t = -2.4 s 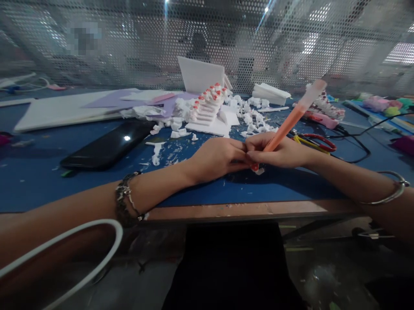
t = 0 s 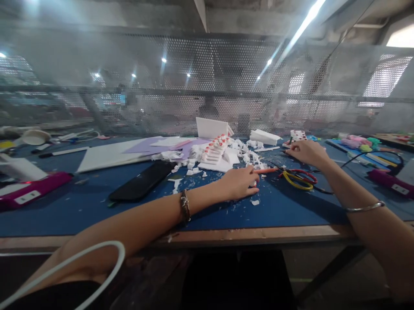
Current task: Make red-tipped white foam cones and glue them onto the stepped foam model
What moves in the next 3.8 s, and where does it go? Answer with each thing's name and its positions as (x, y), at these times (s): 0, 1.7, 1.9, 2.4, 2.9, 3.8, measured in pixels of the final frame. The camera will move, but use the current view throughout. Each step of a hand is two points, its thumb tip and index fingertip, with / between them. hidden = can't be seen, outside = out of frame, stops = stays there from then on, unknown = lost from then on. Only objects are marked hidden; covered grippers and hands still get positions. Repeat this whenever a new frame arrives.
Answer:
pink hot glue gun: hidden hidden (303, 137) (271, 134) (261, 138) (261, 137)
left hand: (259, 190)/(257, 182) (234, 169)/(237, 162) (230, 161)/(233, 157) (226, 155)/(229, 150) (228, 157)/(230, 150) (228, 156)/(228, 154)

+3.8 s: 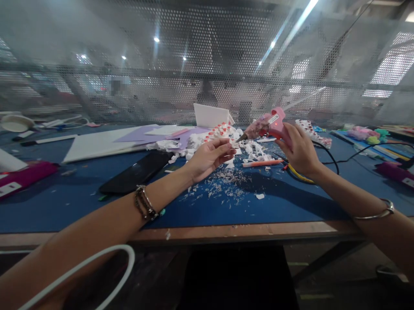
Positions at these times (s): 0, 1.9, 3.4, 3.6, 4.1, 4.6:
small red-tipped white foam cone: (235, 145) (212, 127) (218, 131) stops
pink hot glue gun: (268, 125) (311, 146) hidden hidden hidden hidden
left hand: (231, 145)/(230, 143) (212, 128)/(211, 125) (219, 134)/(218, 132) (219, 135)/(218, 133) (219, 137)/(218, 135) (220, 139)/(219, 137)
right hand: (276, 140)/(279, 124) (278, 136)/(284, 133) (221, 134)/(221, 131) stops

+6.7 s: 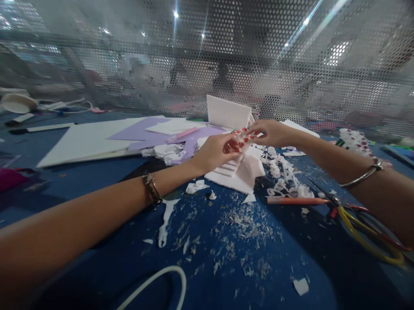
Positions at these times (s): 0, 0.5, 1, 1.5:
left hand: (239, 155)/(239, 148) (239, 152)/(239, 151) (239, 151)/(239, 152) (220, 135)/(219, 135)
right hand: (253, 141)/(246, 138) (253, 142)/(245, 138) (252, 144)/(244, 138) (264, 144)/(255, 132)

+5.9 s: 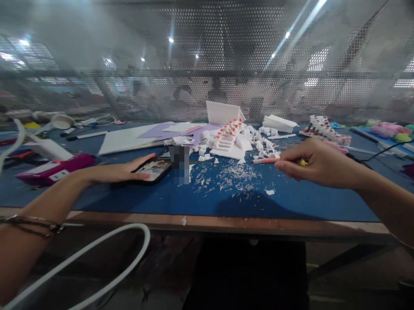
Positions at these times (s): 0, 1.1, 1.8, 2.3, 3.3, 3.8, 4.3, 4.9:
left hand: (154, 173)/(154, 153) (154, 169)/(153, 155) (151, 155)/(155, 150) (207, 145)/(206, 153) (241, 169)/(238, 178) (240, 175)/(238, 180) (238, 177)/(236, 181) (230, 170)/(231, 176)
right hand: (275, 165)/(297, 177) (282, 141)/(297, 147) unknown

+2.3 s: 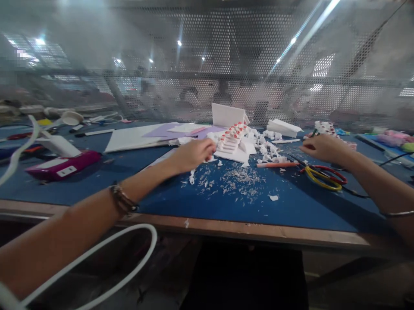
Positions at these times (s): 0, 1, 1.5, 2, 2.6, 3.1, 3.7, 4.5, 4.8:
white paper strip: hidden (248, 144) (248, 144) (248, 144) (248, 144) (248, 144) (249, 147) (273, 161) (275, 161)
left hand: (213, 147)/(210, 154) (245, 173)/(242, 181) (245, 179)/(242, 183) (243, 181)/(241, 184) (235, 173)/(236, 179) (237, 177)/(236, 184) (238, 169)/(239, 170) (260, 161)/(255, 124) (262, 168)/(263, 149)
right hand: (303, 147)/(314, 153) (290, 172)/(300, 180) unknown

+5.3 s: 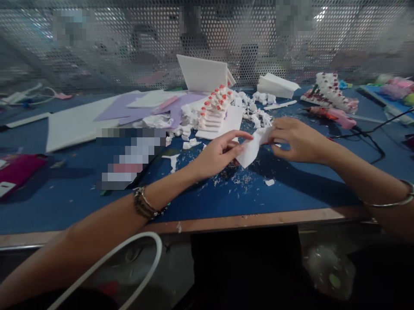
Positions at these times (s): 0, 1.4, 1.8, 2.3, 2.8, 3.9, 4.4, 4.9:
white paper strip: (254, 146) (248, 155) (246, 157) (250, 160) (250, 159) (252, 161) (254, 162) (250, 162)
left hand: (245, 148)/(252, 142) (243, 167)/(249, 158) (247, 184)/(250, 167) (251, 186)/(253, 160) (260, 185)/(254, 158) (260, 191)/(254, 159) stops
right hand: (272, 146)/(270, 144) (260, 177)/(254, 178) (257, 179)/(253, 183) (258, 182)/(258, 184) (256, 178)/(260, 181) (255, 180)/(260, 181) (263, 181)/(261, 180) (258, 181)/(259, 182)

